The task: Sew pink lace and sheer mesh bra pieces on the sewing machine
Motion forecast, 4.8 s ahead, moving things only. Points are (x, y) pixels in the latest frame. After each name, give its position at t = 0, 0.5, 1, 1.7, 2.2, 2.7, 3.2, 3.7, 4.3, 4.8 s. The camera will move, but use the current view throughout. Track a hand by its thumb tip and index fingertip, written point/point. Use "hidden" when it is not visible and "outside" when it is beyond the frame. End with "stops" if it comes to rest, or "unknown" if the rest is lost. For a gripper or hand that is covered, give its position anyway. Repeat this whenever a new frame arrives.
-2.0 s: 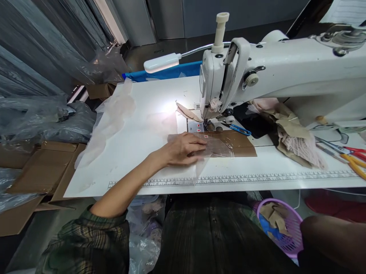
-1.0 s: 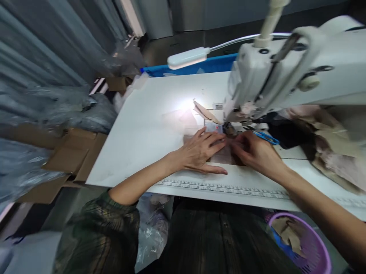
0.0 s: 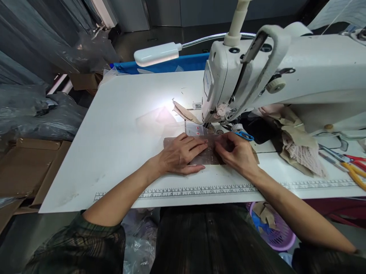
sheer pale pink mesh piece: (205, 153) (198, 152) (199, 150) (201, 148) stops
left hand: (205, 168)/(208, 148) (203, 155)/(206, 145) (202, 156)/(203, 155) (201, 154)/(205, 154) (203, 158)/(204, 157) (202, 153)/(205, 152) (202, 155)/(203, 156) (203, 156)/(205, 156) (202, 157)/(204, 157) (200, 147)/(203, 142)
right hand: (217, 145)/(217, 143) (208, 157)/(202, 152) (212, 146)/(201, 141) (214, 147)/(204, 142) (214, 148)/(204, 143) (215, 146)/(204, 142) (214, 147)/(202, 141) (214, 146)/(203, 140) (216, 154)/(204, 152) (216, 154)/(205, 152)

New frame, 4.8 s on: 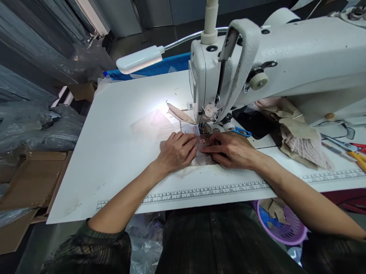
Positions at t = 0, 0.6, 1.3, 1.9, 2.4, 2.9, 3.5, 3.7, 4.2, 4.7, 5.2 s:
sheer pale pink mesh piece: (196, 147) (196, 147) (194, 149) (194, 146) (194, 146) (195, 146) (194, 144) (195, 145) (193, 141) (194, 138) (191, 137)
left hand: (196, 148)/(199, 142) (197, 149)/(202, 141) (199, 146)/(199, 134) (198, 146)/(199, 134) (199, 146)/(199, 134) (200, 145)/(200, 133) (198, 146)/(201, 133) (199, 146)/(201, 133) (199, 143)/(200, 131) (196, 138)/(195, 127) (201, 156)/(196, 158)
right hand: (212, 154)/(201, 153) (212, 153)/(202, 152) (212, 151)/(201, 146) (211, 149)/(201, 146) (211, 149)/(201, 145) (211, 150)/(201, 144) (211, 148)/(201, 145) (210, 149)/(201, 146) (210, 148)/(200, 141) (221, 136)/(214, 136) (211, 141)/(202, 138)

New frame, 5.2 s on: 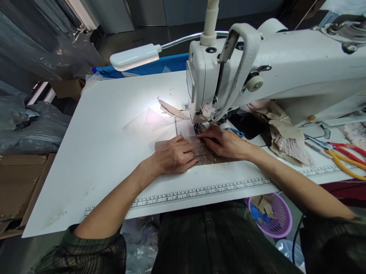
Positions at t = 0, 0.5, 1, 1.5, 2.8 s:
sheer pale pink mesh piece: (188, 137) (186, 134) (187, 133) (186, 133) (175, 124)
left hand: (197, 156)/(193, 158) (195, 148)/(196, 146) (197, 147)/(197, 149) (196, 154)/(197, 153) (193, 147)/(196, 138)

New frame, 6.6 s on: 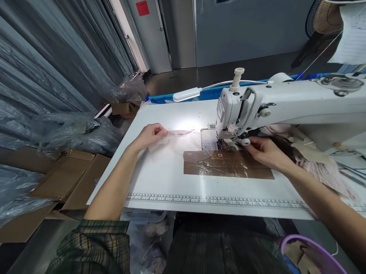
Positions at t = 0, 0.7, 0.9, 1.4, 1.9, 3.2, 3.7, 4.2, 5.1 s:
sheer pale pink mesh piece: (177, 146) (190, 173) (196, 177) (224, 174) (224, 176) stops
sheer pale pink mesh piece: (160, 143) (179, 144) (179, 144) (179, 144) (193, 132) (194, 141) (194, 141) (191, 170) (187, 173)
beige fabric scrap: (177, 132) (179, 132) (179, 132) (179, 132) (179, 132) (179, 132) (179, 132) (154, 172) (153, 176)
blue thread snips: hidden hidden hidden hidden hidden (247, 155) (253, 157) (234, 169) (201, 161)
left hand: (168, 134)/(165, 136) (194, 174)/(185, 169) (205, 176)/(200, 165) (199, 146)/(197, 144) (196, 150)/(197, 146) unknown

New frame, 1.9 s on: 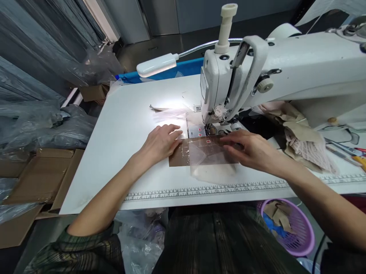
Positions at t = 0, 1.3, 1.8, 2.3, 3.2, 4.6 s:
sheer pale pink mesh piece: (173, 120) (177, 130) (177, 130) (171, 172) (166, 175) (204, 163)
beige fabric scrap: (162, 110) (162, 110) (162, 110) (128, 177) (121, 186) (226, 260)
blue thread snips: hidden (237, 139) (242, 140) (223, 159) (187, 153) (236, 217)
right hand: (228, 148)/(220, 142) (244, 143)/(239, 138) (243, 145)/(245, 144) (219, 167)/(222, 164) (179, 146)/(184, 163) outside/(203, 217)

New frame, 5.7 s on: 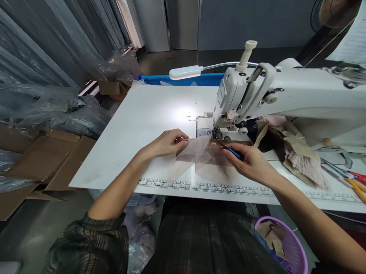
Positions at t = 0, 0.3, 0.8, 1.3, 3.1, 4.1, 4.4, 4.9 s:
sheer pale pink mesh piece: (215, 167) (215, 167) (215, 167) (215, 167) (215, 167) (203, 166) (193, 206) (185, 192)
sheer pale pink mesh piece: (192, 151) (191, 151) (189, 149) (188, 150) hidden (180, 128) stops
blue thread snips: (230, 151) (204, 137) (201, 134) (200, 136) hidden (262, 155) stops
left hand: (189, 144)/(189, 141) (189, 140)/(190, 142) (195, 134)/(197, 139) (197, 135)/(196, 142) unknown
right hand: (222, 151)/(220, 157) (204, 135)/(205, 146) (201, 135)/(205, 144) (199, 136)/(206, 146) (243, 150)/(241, 144) (276, 141)/(274, 138) (231, 167)/(219, 158) (205, 189)/(202, 190)

